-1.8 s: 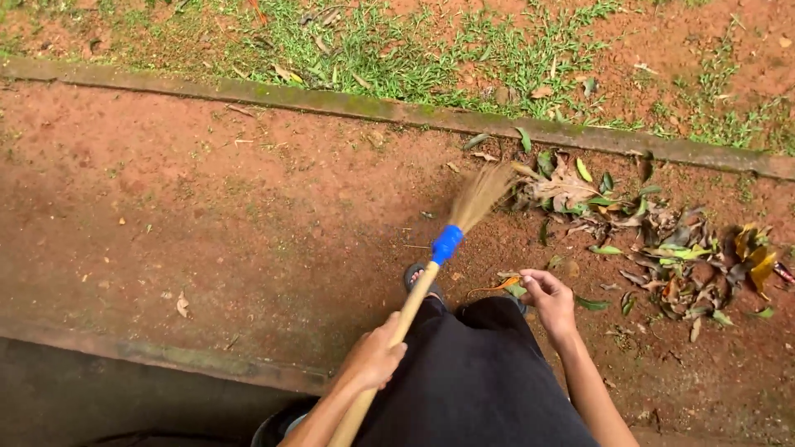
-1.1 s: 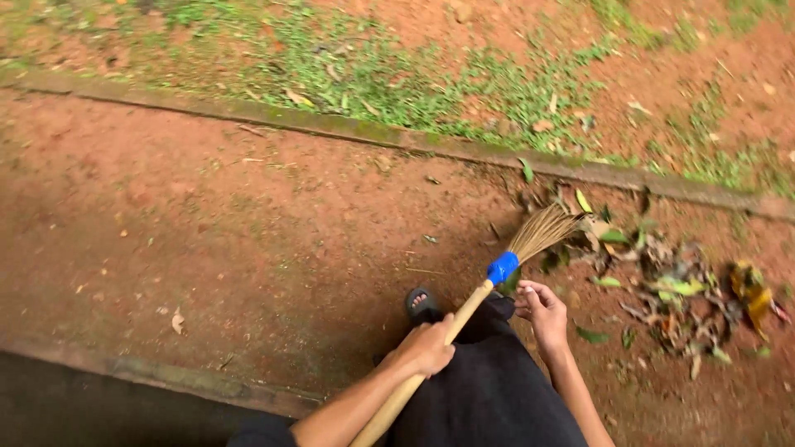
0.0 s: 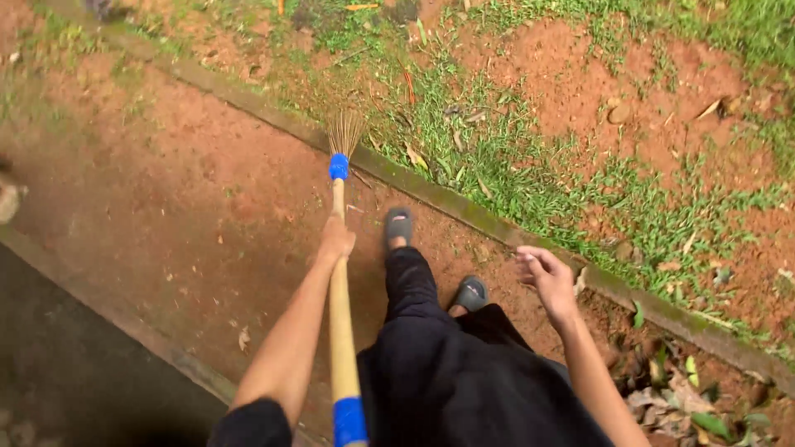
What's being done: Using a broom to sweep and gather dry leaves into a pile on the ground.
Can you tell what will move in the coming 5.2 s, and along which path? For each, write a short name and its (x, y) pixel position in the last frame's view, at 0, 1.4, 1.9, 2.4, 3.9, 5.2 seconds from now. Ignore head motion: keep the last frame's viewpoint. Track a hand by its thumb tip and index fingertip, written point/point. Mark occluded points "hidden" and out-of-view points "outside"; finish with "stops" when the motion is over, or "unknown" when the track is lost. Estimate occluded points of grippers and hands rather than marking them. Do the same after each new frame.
straw broom with wooden handle and blue collar: (338, 230) (386, 160) (425, 211) (404, 164) (422, 164) (413, 112)
left hand: (346, 231)/(335, 214) (373, 175)/(385, 158) (424, 230)/(434, 215) (407, 179)/(400, 160) (429, 175)/(419, 161) (407, 121)/(418, 112)
right hand: (528, 257)/(519, 249) (480, 201)/(474, 194) (517, 236)/(512, 228) (566, 229)/(558, 220) (574, 206)/(563, 199) (504, 153)/(500, 148)

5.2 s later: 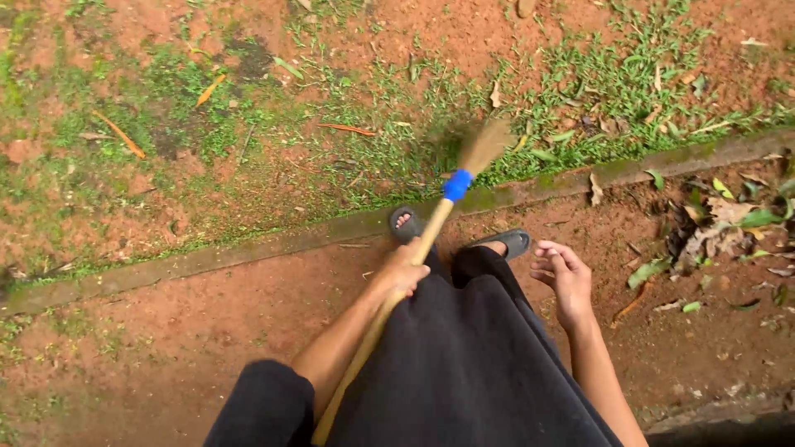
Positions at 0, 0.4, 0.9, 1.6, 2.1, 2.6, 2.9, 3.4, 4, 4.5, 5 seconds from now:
straw broom with wooden handle and blue collar: (422, 248) (400, 233) (555, 268) (561, 273) (453, 294) (541, 305) (430, 279) (551, 302) (469, 271) (486, 247) (664, 270)
left hand: (430, 269)/(422, 238) (408, 263)/(394, 232) (555, 309)/(537, 269) (570, 310)/(550, 274) (470, 324)/(444, 296) (545, 336)/(527, 294) (447, 299)/(421, 278) (552, 338)/(537, 297) (481, 289)/(466, 264) (498, 283)/(474, 261) (677, 306)/(645, 275)
right hand: (552, 253)/(540, 244) (567, 250)/(554, 241) (640, 242)/(625, 234) (689, 245)/(673, 240) (650, 280)/(635, 271) (630, 297)/(618, 287) (646, 298)/(632, 288) (640, 284)/(628, 275) (650, 282)/(637, 274) (697, 287)/(682, 277) outside/(793, 227)

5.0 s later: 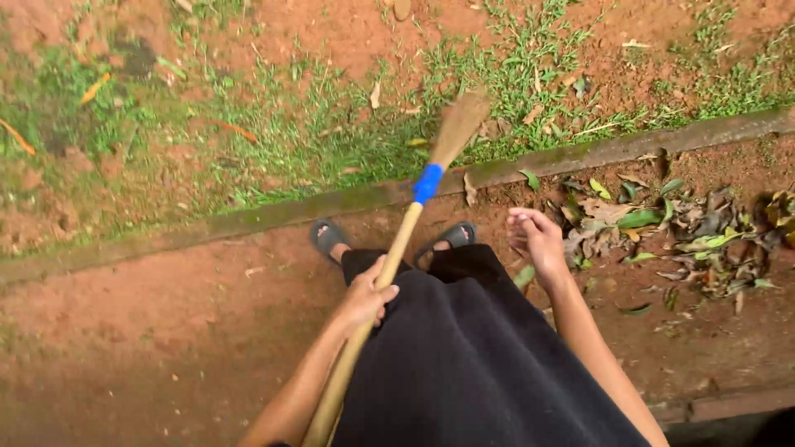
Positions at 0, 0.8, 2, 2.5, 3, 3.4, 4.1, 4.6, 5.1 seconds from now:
straw broom with wooden handle and blue collar: (395, 255) (542, 281) (643, 166) (448, 205) (510, 235) (478, 231) (606, 186) (719, 148) (693, 178)
left hand: (396, 291)/(385, 260) (515, 273)/(507, 246) (654, 190)/(644, 200) (462, 228)/(441, 198) (511, 267)/(500, 230) (496, 251)/(479, 233) (622, 198)/(586, 194) (739, 176)/(699, 148) (711, 189)/(693, 171)
right hand: (521, 217)/(509, 212) (584, 273)/(577, 260) (682, 176)/(661, 177) (661, 230)/(648, 221) (647, 243)/(633, 234) (662, 227)/(647, 220) (790, 174)/(770, 169) outside/(787, 172) (790, 212)/(772, 204)

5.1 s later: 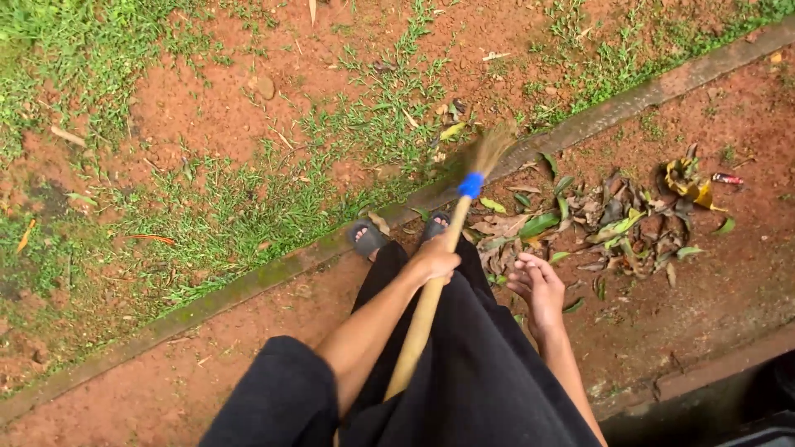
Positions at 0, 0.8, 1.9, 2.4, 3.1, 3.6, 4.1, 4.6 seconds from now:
straw broom with wooden handle and blue collar: (447, 248) (420, 237) (514, 169) (384, 177) (425, 312) (409, 248) (385, 409) (400, 350)
pile of dry and green leaves: (596, 223) (596, 223) (596, 223) (596, 223) (596, 223) (564, 262) (593, 312) (600, 288)
left hand: (455, 261)/(455, 237) (428, 244)/(419, 237) (514, 191)/(509, 163) (385, 196)/(382, 174) (380, 325)/(420, 302) (382, 259)/(387, 250) (340, 428)/(380, 398) (373, 364)/(373, 350)
right hand: (530, 265)/(520, 257) (510, 279)/(502, 268) (598, 159)/(585, 155) (545, 284)/(540, 272) (460, 400)/(463, 386) outside/(404, 445) outside outside

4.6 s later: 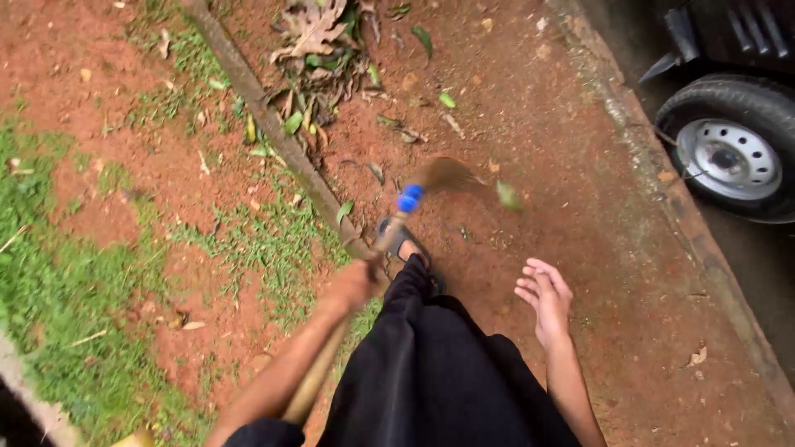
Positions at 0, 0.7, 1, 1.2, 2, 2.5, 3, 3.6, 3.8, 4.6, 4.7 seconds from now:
straw broom with wooden handle and blue collar: (368, 263) (447, 258) (351, 211) (336, 174) (559, 237) (505, 266) (347, 218) (447, 291) (376, 228) (394, 81) (382, 62)
pile of dry and green leaves: (317, 50) (317, 50) (317, 50) (330, 42) (364, 28) (364, 28) (340, 43) (327, 35) (327, 35) outside outside
left hand: (376, 292)/(374, 289) (435, 281)/(443, 258) (346, 236)/(350, 235) (337, 203)/(338, 176) (585, 226)/(558, 217) (522, 265)/(508, 249) (378, 215)/(360, 210) (461, 293)/(459, 275) (388, 236)/(382, 238) (409, 76)/(401, 86) (400, 49)/(385, 59)
right hand: (537, 271)/(531, 261) (536, 236)/(527, 229) (539, 222)/(531, 215) (542, 197)/(533, 188) (661, 129)/(653, 118) (599, 182)/(599, 163) (576, 190)/(586, 159) (578, 200)/(571, 175) (598, 206)/(593, 184) (658, 6)/outside outside

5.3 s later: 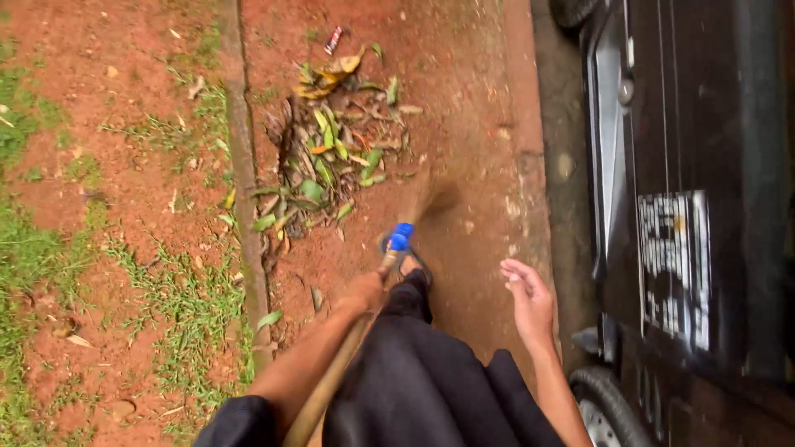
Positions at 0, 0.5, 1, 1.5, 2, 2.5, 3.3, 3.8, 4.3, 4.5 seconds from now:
straw broom with wooden handle and blue collar: (370, 296) (403, 211) (372, 158) (481, 68) (390, 47) outside outside outside (392, 121) (429, 170)
pile of dry and green leaves: (329, 149) (329, 149) (316, 116) (317, 60) (281, 24) (293, 143) (293, 143) (278, 67) (281, 113) (281, 113)
left hand: (390, 291)/(383, 286) (421, 212)/(413, 188) (384, 147)/(368, 139) (488, 49)/(468, 50) (404, 39)/(383, 42) outside outside outside (393, 106)/(399, 122) (402, 163)/(410, 171)
right hand: (513, 278)/(507, 260) (500, 164)/(490, 154) (553, 47)/(539, 40) outside outside outside outside outside outside outside

